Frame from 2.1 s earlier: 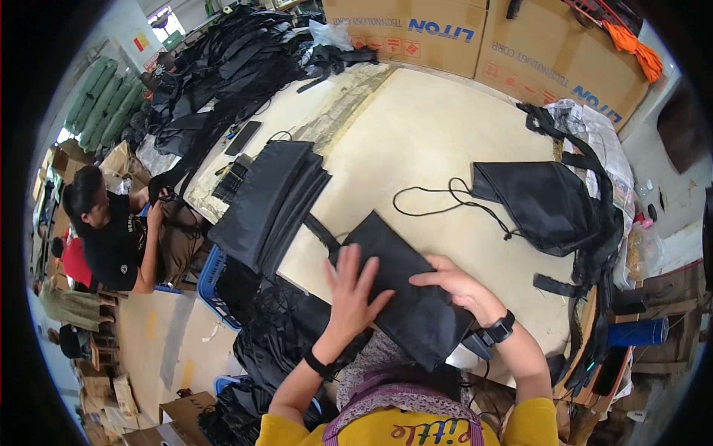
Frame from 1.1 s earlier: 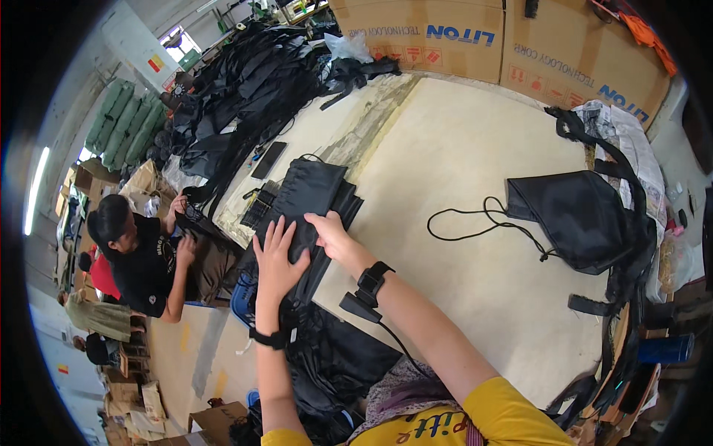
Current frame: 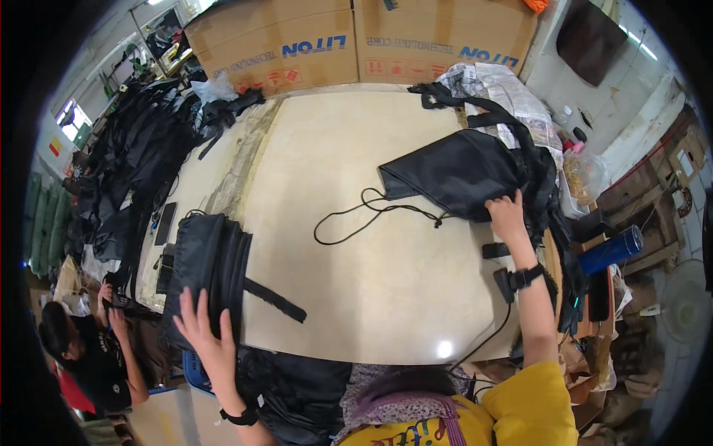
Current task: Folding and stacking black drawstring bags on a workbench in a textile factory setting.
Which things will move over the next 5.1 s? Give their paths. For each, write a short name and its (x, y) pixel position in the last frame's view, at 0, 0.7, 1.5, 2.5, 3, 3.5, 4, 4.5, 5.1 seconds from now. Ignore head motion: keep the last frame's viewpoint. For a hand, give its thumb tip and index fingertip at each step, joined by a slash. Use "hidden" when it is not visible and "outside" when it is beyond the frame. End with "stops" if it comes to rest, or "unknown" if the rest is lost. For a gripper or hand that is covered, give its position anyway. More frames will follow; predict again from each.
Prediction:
black drawstring bag: (459, 175) (408, 278) (398, 284) (396, 288) (396, 285) (398, 292) (397, 293) (395, 294) (380, 271)
left hand: (222, 313)/(204, 291) (327, 278)/(339, 267) (394, 348)/(385, 307) (384, 314)/(378, 279) (338, 287)/(332, 260) (340, 317)/(357, 289) (332, 317)/(333, 293) (391, 343)/(401, 323) (318, 318)/(316, 320)
right hand: (496, 213)/(488, 204) (439, 354)/(423, 344) (468, 289)/(450, 292) (465, 330)/(440, 316) (440, 273)/(432, 249) (448, 289)/(426, 275) (462, 336)/(444, 319) (466, 331)/(441, 319) (439, 290)/(454, 302)

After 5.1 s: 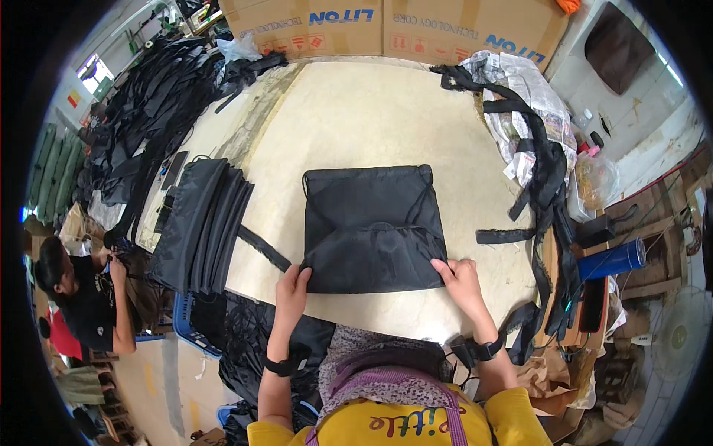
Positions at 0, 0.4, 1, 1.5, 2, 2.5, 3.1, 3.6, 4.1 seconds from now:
black drawstring bag: (373, 231) (373, 230) (379, 226) (372, 227) (371, 229) (354, 251) (364, 268) (363, 266) (365, 280)
left hand: (308, 272)/(305, 275) (339, 255)/(327, 249) (357, 250)/(344, 226) (405, 279)/(386, 232) (402, 278)/(385, 236) (393, 287)/(379, 253) (366, 282)/(362, 256) unknown
right hand: (432, 264)/(446, 280) (430, 250)/(448, 235) (411, 225)/(418, 232) (406, 224)/(402, 220) (431, 200)/(442, 191) (406, 278)/(381, 261) (413, 317)/(387, 313) (379, 310)/(368, 275) (364, 244)/(361, 240)

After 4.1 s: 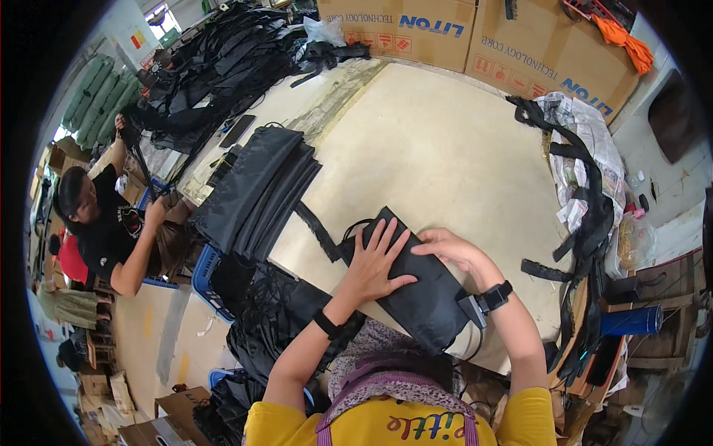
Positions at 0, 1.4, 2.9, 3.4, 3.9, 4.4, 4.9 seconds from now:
black drawstring bag: (410, 284) (309, 218) (314, 214) (311, 226) stops
left hand: (414, 279)/(406, 231) (323, 243)/(311, 222) (311, 237)/(293, 214) (322, 286)/(293, 260) (316, 363)/(291, 356) (287, 350)/(256, 346) (271, 363)/(256, 373)
right hand: (416, 250)/(413, 245) (342, 190)/(358, 167) (325, 207)/(332, 181) (335, 253)/(331, 211) (383, 308)/(366, 269) (389, 301)/(372, 266) (386, 302)/(367, 269)

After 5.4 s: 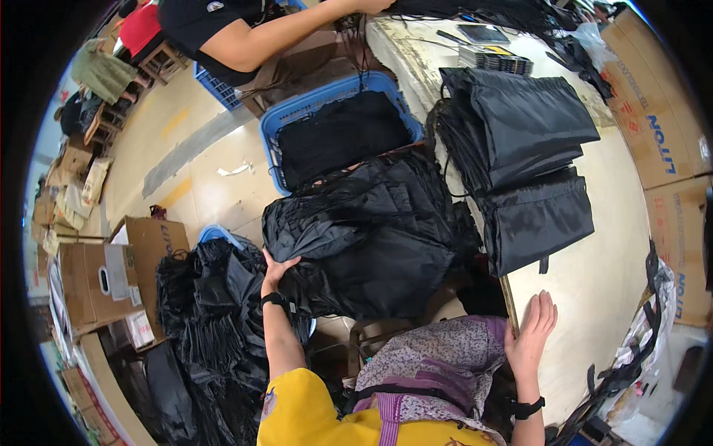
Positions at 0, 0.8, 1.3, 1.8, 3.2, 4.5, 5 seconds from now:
bundle of black drawstring bags: (356, 248) (374, 253) (377, 387) outside (637, 257) stops
left hand: (296, 259)/(260, 250) (305, 264)/(294, 259) (244, 330)/(227, 304) unknown

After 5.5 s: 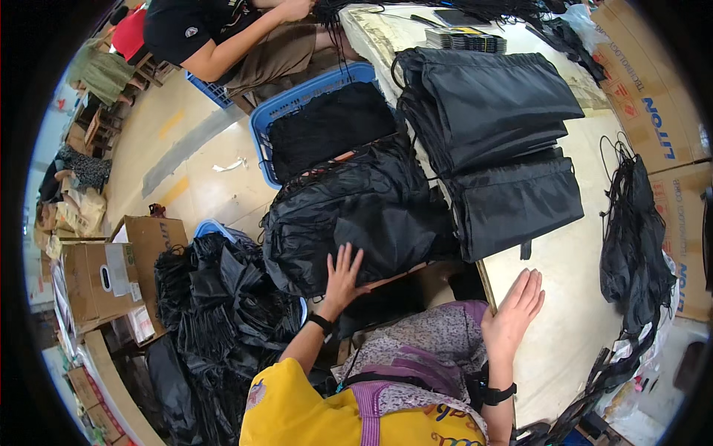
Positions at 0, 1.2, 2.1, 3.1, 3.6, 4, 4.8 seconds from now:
black drawstring bag: (390, 232) (336, 206) (344, 240) (344, 237) (337, 233) (328, 252) outside
bundle of black drawstring bags: (329, 212) (329, 212) (329, 212) (329, 212) (364, 218) (348, 244) (409, 386)
left hand: (368, 290)/(362, 250) (343, 253)/(360, 239) (287, 251)/(277, 251) (292, 279)/(292, 255) (287, 257)/(260, 238) (277, 292)/(275, 275) unknown
right hand: (493, 306)/(530, 270) (496, 305)/(530, 270) (502, 309)/(534, 270) (503, 308)/(537, 273) (494, 300)/(527, 268) (488, 290)/(519, 261) (513, 429)/(508, 373)

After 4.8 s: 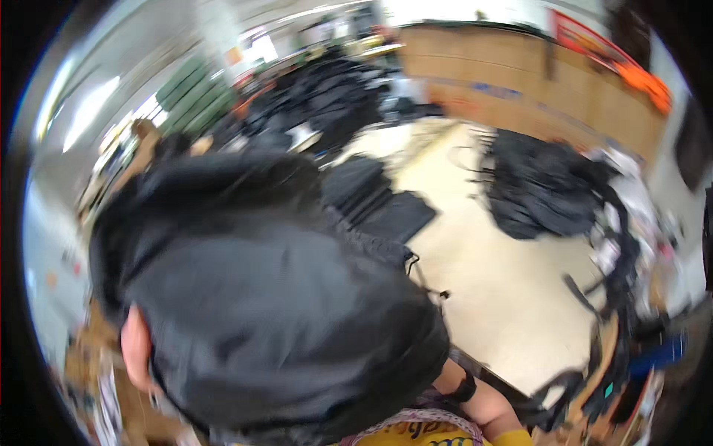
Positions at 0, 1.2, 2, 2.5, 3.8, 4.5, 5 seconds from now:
black drawstring bag: (273, 318) (547, 174) (571, 115) (594, 98) (333, 337) (329, 335) (305, 336)
bundle of black drawstring bags: (262, 290) (542, 191) (523, 178) stops
left hand: (197, 297)/(162, 268) (547, 199)/(545, 207) (561, 182)/(549, 158) (595, 197)/(589, 168) (310, 380)/(296, 380) (317, 366)/(307, 359) (283, 367)/(280, 350)
right hand: (414, 356)/(374, 315) (579, 203)/(596, 198) (616, 109)/(614, 89) (643, 93)/(641, 68) (420, 326)/(419, 281) (429, 317)/(422, 271) (424, 315)/(420, 272)

